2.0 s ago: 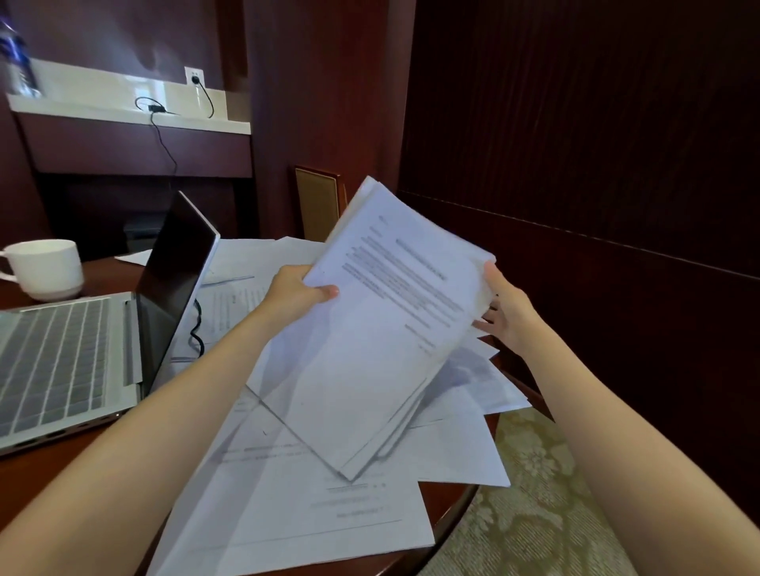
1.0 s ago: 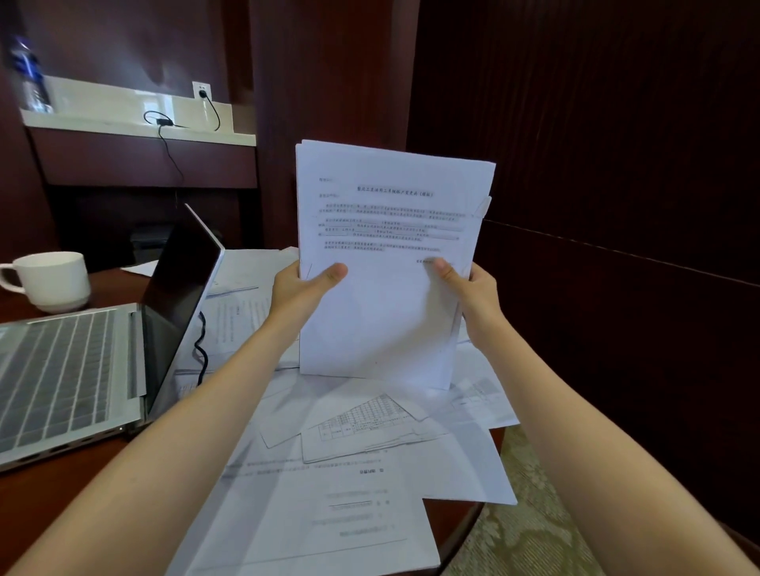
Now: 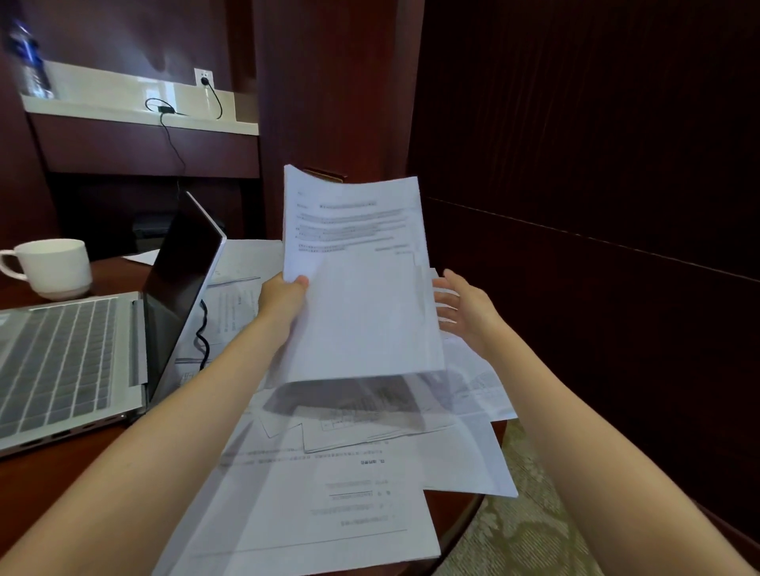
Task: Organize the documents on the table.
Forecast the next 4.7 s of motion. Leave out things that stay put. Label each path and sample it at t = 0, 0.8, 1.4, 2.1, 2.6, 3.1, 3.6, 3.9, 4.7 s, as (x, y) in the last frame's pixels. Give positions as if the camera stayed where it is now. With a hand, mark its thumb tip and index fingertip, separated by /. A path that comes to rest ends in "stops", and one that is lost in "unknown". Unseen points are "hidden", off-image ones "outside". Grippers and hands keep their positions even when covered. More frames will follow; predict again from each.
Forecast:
stack of printed documents: (359, 283) (321, 318) (326, 319) (373, 327) (379, 321) (382, 318) (420, 313) (386, 256) (368, 252)
printed paper sheet: hidden (408, 307) (432, 310) hidden hidden hidden hidden hidden hidden
left hand: (299, 276)/(300, 271) (267, 329)/(261, 335) (272, 317)/(266, 322) (325, 328)/(329, 337) (316, 328)/(320, 324) (332, 318)/(344, 324) (364, 286)/(354, 288) (328, 256)/(326, 237) (335, 261)/(322, 257)
right hand: (439, 274)/(424, 284) (432, 326)/(426, 325) (458, 337)/(448, 337) (401, 365)/(396, 374) (404, 373)/(377, 355) (441, 308)/(431, 318) (464, 296)/(453, 300) (448, 271)/(441, 259) (416, 269)/(411, 256)

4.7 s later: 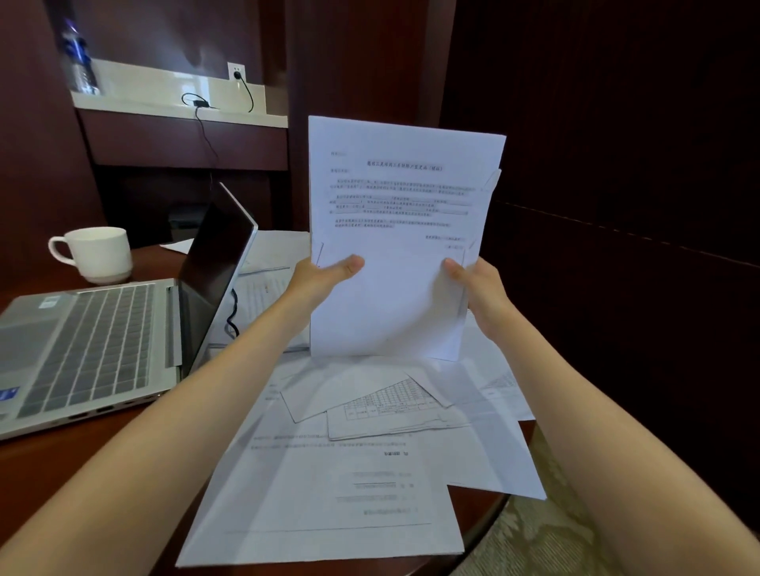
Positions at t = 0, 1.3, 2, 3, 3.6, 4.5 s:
stack of printed documents: (395, 243) (351, 340) (374, 349) (329, 402) (351, 403) (366, 390)
white sheet with blank back: hidden (461, 352) (429, 320) (377, 359) (375, 343) (378, 357)
left hand: (362, 252)/(349, 248) (303, 326)/(284, 325) (341, 336)/(332, 285) (303, 333)/(311, 329) (304, 323)/(316, 316) (303, 327)/(319, 324)
right hand: (444, 262)/(439, 249) (493, 346)/(504, 344) (399, 251)/(399, 252) (408, 330)/(412, 321) (442, 350)/(451, 349) (451, 370)/(457, 369)

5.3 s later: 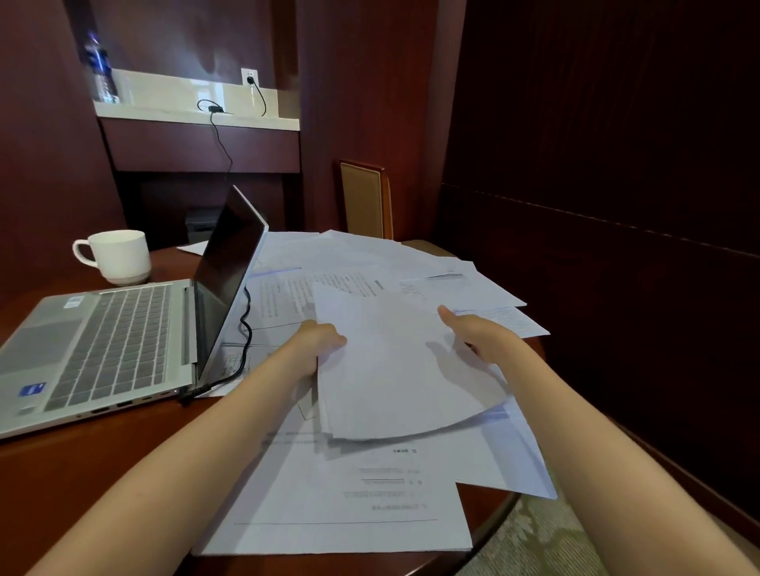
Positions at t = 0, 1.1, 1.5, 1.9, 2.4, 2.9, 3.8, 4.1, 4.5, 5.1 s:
stack of printed documents: (394, 366) (409, 251) (397, 269) (379, 337) (376, 356) (360, 331) (367, 385) stops
white sheet with blank back: (394, 362) (409, 251) (397, 269) (379, 337) (376, 356) (360, 331) (367, 385) stops
paper bundle with photo table: (511, 377) (511, 377) (511, 377) (511, 377) (500, 371) (489, 371) (488, 275) (473, 208) (419, 240) (406, 255)
left hand: (342, 340)/(342, 334) (369, 250)/(355, 237) (351, 259)/(344, 260) (338, 319)/(315, 319) (329, 343)/(319, 285) (436, 377)/(434, 349) (460, 269)/(471, 244) (418, 206)/(416, 181) (374, 219)/(364, 204) (369, 243)/(357, 233)
right hand: (441, 309)/(442, 333) (445, 252)/(451, 248) (449, 262)/(435, 277) (496, 336)/(504, 345) (512, 353)/(532, 347) (511, 343)/(512, 350) (554, 197)/(526, 203) (502, 240)/(508, 244) (466, 238)/(476, 230) (462, 258)/(453, 252)

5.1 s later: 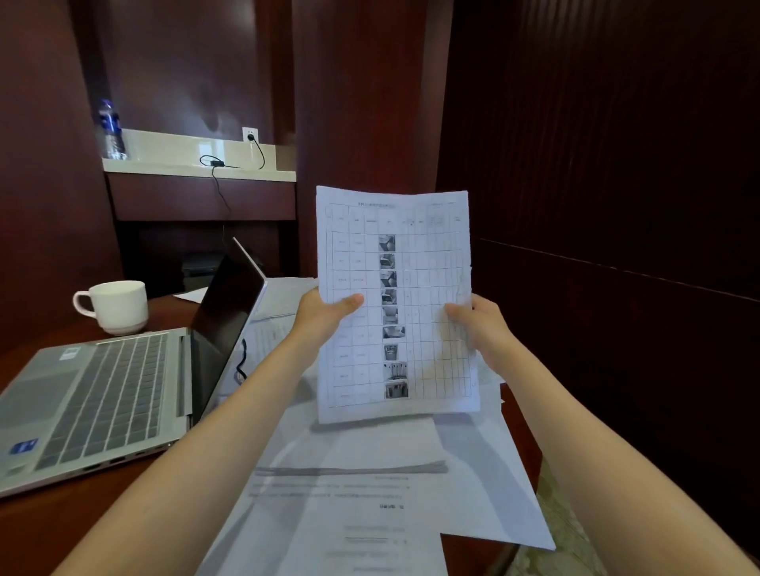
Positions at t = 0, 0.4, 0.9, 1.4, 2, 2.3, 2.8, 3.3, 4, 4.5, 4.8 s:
stack of printed documents: (354, 445) (354, 445) (354, 445) (354, 445) (354, 445) (354, 445) (359, 453) (332, 413) (331, 382) (332, 391) (344, 400)
paper bundle with photo table: (395, 306) (365, 395) (353, 402) (353, 402) (356, 396) (352, 395) (352, 395) (339, 372) (322, 345) (332, 351) (347, 367)
sheet with printed table and blank back: hidden hidden hidden hidden hidden hidden hidden hidden (383, 395) (411, 333) (433, 327)
left hand: (362, 294)/(350, 283) (307, 361)/(289, 344) (296, 374)/(299, 361) (309, 375)/(294, 359) (400, 450)/(393, 392) (376, 476)/(396, 389) (391, 474)/(408, 402) (372, 385)/(359, 402) (338, 346)/(339, 356) (355, 367)/(364, 378) (390, 417)/(393, 391)
right hand: (449, 306)/(441, 300) (422, 378)/(422, 371) (421, 397)/(425, 390) (415, 383)/(417, 386) (417, 379)/(425, 373) (420, 381)/(429, 383) (426, 386)/(434, 378) (435, 381)/(438, 384) (424, 385)/(428, 394) (458, 286)/(462, 292) (469, 233)/(467, 236)

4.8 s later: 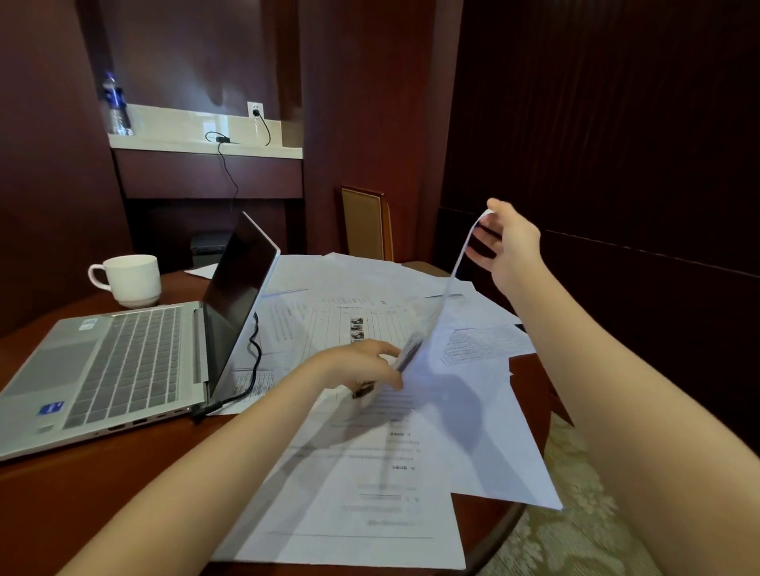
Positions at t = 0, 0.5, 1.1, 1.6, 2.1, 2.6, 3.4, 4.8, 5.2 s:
stack of printed documents: (362, 356) (343, 389) (343, 389) (343, 389) (343, 389) (359, 347) (351, 345) (317, 398) (317, 398)
paper bundle with photo table: (359, 338) (366, 366) hidden hidden hidden hidden hidden hidden hidden
sheet with printed table and blank back: (445, 297) (427, 323) (377, 346) (368, 358) (368, 356) (363, 340) (346, 325) (346, 380) hidden
text document with bold headings: (356, 469) (356, 469) (356, 469) (356, 469) (356, 469) (356, 469) (353, 458) (376, 253) (376, 351)
left hand: (401, 386)/(403, 362) (356, 277)/(389, 305) (310, 358)/(323, 344) (294, 350)/(295, 337) (347, 348)/(320, 319) (388, 405)/(382, 358) (349, 338)/(344, 360) (322, 308)/(360, 329) (324, 353)/(323, 342)
right hand: (483, 203)/(481, 207) (393, 236)/(390, 253) (377, 339)/(377, 351) (418, 362)/(426, 361) (415, 352)/(411, 348) (413, 350)/(416, 351) (421, 381)/(436, 384) (426, 223)/(423, 227) (417, 319)/(426, 309)

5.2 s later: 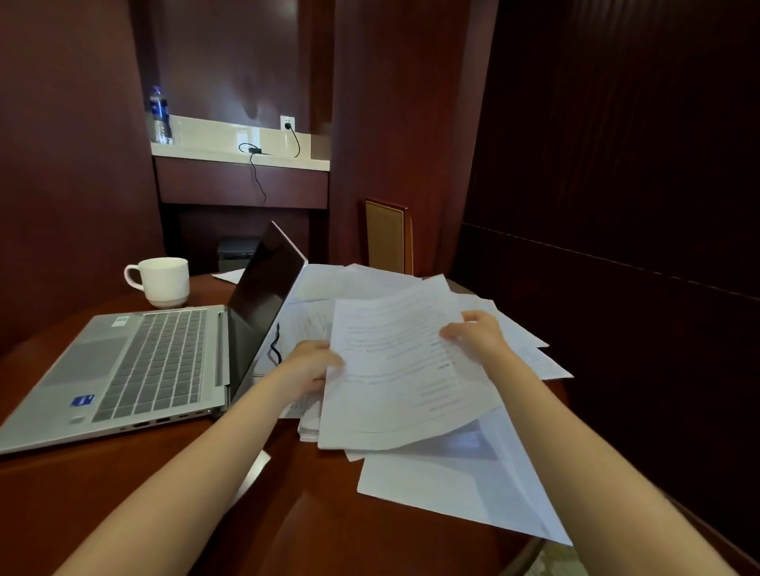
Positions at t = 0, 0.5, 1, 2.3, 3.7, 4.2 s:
stack of printed documents: (327, 422) (327, 422) (327, 422) (424, 404) (442, 461) (446, 440)
text document with bold headings: (398, 368) (385, 374) (387, 378) (390, 359) (387, 381) (388, 372)
plain white paper sheets: (457, 475) (457, 475) (457, 475) (501, 441) (534, 517) (600, 503)
left hand: (342, 365)/(342, 354) (318, 368)/(317, 341) (344, 365)/(343, 347) (441, 416)/(448, 384) (480, 443)/(484, 424) (480, 419)/(480, 410)
right hand: (438, 336)/(447, 326) (452, 366)/(455, 349) (441, 379)/(445, 353) (503, 387)/(507, 389) (528, 456)/(543, 459) (535, 339)/(542, 331)

